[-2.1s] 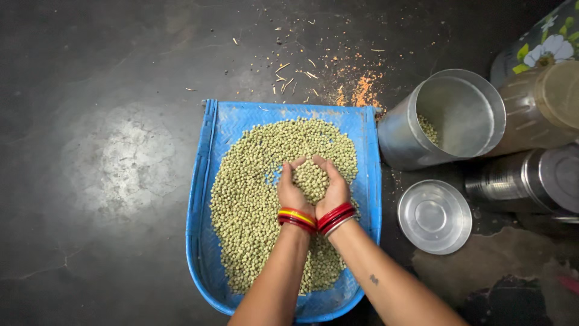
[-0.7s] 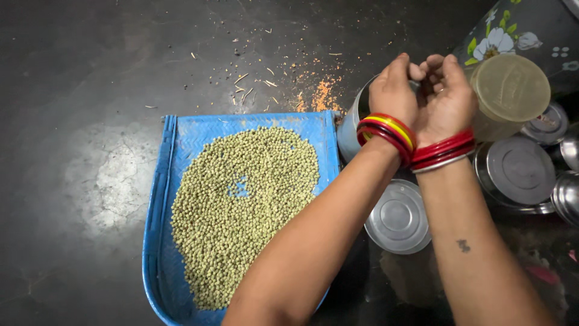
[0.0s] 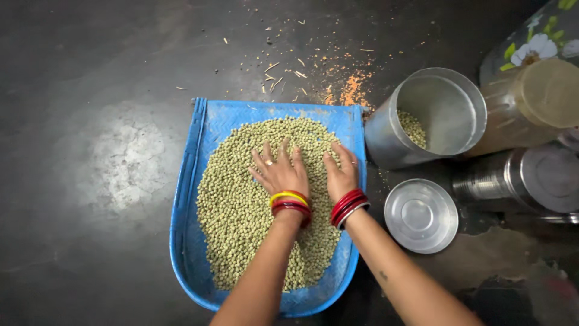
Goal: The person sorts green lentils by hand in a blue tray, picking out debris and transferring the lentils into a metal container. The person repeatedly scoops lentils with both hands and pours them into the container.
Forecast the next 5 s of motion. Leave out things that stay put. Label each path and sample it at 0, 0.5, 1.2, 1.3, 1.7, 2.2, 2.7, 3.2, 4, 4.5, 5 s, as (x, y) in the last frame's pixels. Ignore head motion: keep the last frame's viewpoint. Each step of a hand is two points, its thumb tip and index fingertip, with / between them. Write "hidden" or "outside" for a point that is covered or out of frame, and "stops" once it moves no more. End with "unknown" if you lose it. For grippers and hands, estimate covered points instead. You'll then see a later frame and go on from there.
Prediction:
green lentils: (267, 201) (313, 176) (319, 177) (324, 174) (397, 124) (469, 98) (269, 192) (269, 205) (294, 203) (290, 199) (286, 198)
left hand: (296, 151)/(285, 141) (301, 164)/(311, 161) (289, 159)/(312, 154) (292, 156)/(316, 150) (359, 93)/(395, 92) (437, 62)/(472, 67) (431, 64)/(459, 77) (311, 152)/(321, 143) (254, 179)/(248, 169) (311, 207)/(308, 188) (332, 219)/(334, 199)
right hand: (326, 155)/(331, 146) (322, 166)/(313, 161) (342, 155)/(329, 154) (347, 152)/(333, 150) (435, 97)/(415, 96) (502, 79)/(484, 81) (484, 77)/(460, 70) (325, 153)/(319, 144) (330, 171)/(332, 159) stops

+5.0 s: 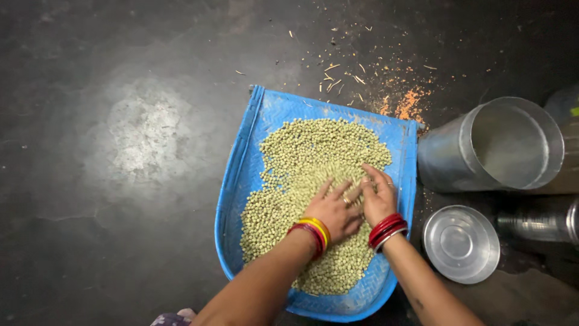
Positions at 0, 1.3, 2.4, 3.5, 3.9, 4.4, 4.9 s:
left hand: (359, 226)/(362, 207) (321, 222)/(328, 217) (316, 163)/(313, 149) (328, 204)/(323, 198) (328, 199)/(325, 199) (319, 185)/(320, 187) (329, 178)/(330, 177)
right hand: (364, 179)/(363, 167) (335, 227)/(335, 232) (352, 163)/(352, 153) (339, 174)/(342, 172) (346, 170)/(350, 169) (337, 180)/(340, 177) (342, 172)/(346, 171)

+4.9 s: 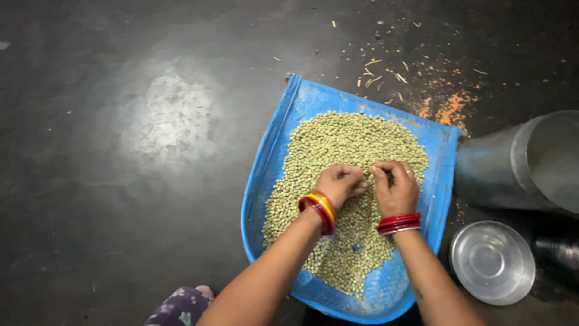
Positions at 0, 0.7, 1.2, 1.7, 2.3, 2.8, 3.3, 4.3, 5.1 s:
green lentils: (344, 195) (349, 195) (351, 195) (354, 187) (379, 174) (399, 175) (540, 145) (577, 160) (344, 185)
left hand: (358, 173)/(360, 173) (407, 136)/(408, 136) (376, 107)/(371, 83) (352, 152)/(341, 131) (362, 156)/(378, 146) (378, 151)/(401, 142) (508, 103)/(545, 97) (555, 111)/outside (472, 131)/(494, 126)
right hand: (375, 169)/(379, 168) (403, 159)/(407, 141) (401, 157)/(416, 141) (381, 156)/(397, 141) (400, 161)/(387, 146) (430, 159)/(411, 141) outside/(556, 106) outside (521, 145)/(507, 128)

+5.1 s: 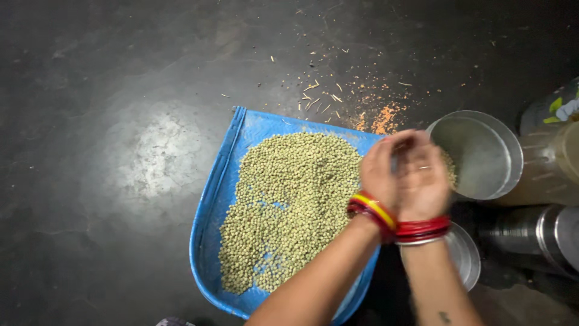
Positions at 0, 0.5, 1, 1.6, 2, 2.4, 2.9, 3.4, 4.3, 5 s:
green lentils: (289, 204) (301, 213) (306, 211) (310, 206) (323, 200) (346, 197) (468, 157) (297, 201) (301, 209) (314, 212)
left hand: (389, 142)/(408, 136) (286, 149)/(278, 134) (300, 151)/(294, 132) (310, 178)/(313, 169) (302, 184)/(319, 171) (324, 173)/(346, 161) (453, 123)/(475, 117) (443, 119)/(464, 134) (326, 196)/(328, 182) (306, 217)/(281, 194)
right hand: (434, 150)/(422, 136) (341, 158)/(354, 141) (329, 151)/(336, 132) (321, 177)/(319, 165) (337, 183)/(325, 169) (373, 179)/(354, 162) (504, 144)/(483, 128) (519, 147)/(486, 149) (346, 198)/(344, 183) (347, 207)/(358, 196)

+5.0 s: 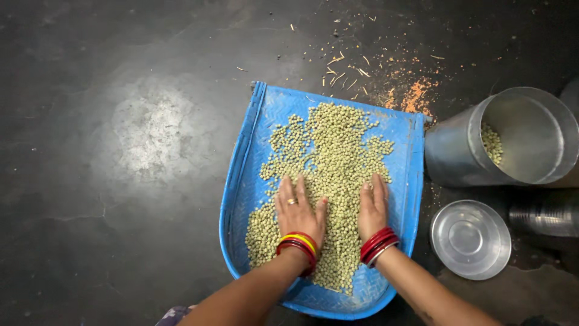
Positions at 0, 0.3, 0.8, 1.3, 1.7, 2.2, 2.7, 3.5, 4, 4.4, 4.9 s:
green lentils: (330, 192) (336, 192) (354, 192) (354, 193) (347, 194) (314, 192) (320, 186) (327, 190) (330, 198) (329, 207) (328, 203)
left hand: (323, 197)/(296, 175) (343, 188)/(325, 166) (332, 174)/(350, 164) (327, 177)/(348, 164) (332, 179)/(336, 166) (342, 289)/(347, 294) (342, 193)/(352, 181) (319, 129)/(299, 96) (336, 125)/(331, 99) (328, 159)/(329, 140) (303, 166)/(285, 139)
right hand: (366, 186)/(376, 174) (365, 186)/(365, 174) (379, 178)/(361, 167) (377, 178)/(362, 164) (373, 181)/(355, 171) (387, 181)/(370, 172) (385, 166)/(370, 158) (351, 117)/(360, 94) (344, 120)/(339, 99) (346, 151)/(338, 141) (376, 156)/(376, 142)

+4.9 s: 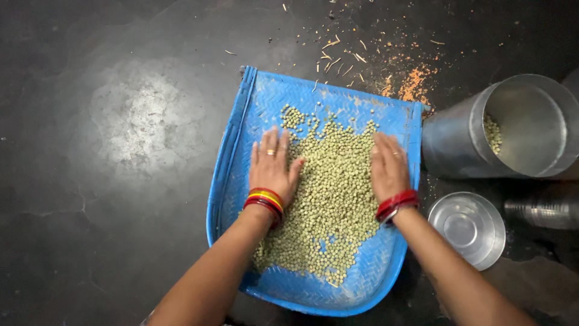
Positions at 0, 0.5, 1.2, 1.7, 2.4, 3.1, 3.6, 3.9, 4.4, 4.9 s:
green lentils: (326, 197) (334, 193) (338, 183) (342, 185) (540, 112) (343, 176) (336, 193) (328, 191) (335, 207) (338, 217)
left hand: (301, 158)/(284, 130) (325, 164)/(318, 143) (317, 167)/(332, 149) (324, 167)/(339, 150) (514, 76)/(545, 67) (531, 82)/(551, 93) (315, 137)/(309, 124) (308, 117)/(290, 95) (342, 144)/(337, 124) (337, 180)/(338, 169)
right hand: (375, 150)/(375, 135) (349, 159)/(348, 147) (361, 166)/(345, 151) (370, 165)/(352, 151) outside/(564, 83) outside/(567, 88) (371, 141)/(368, 128) (364, 128)/(379, 106) (348, 142)/(343, 128) (350, 178)/(344, 170)

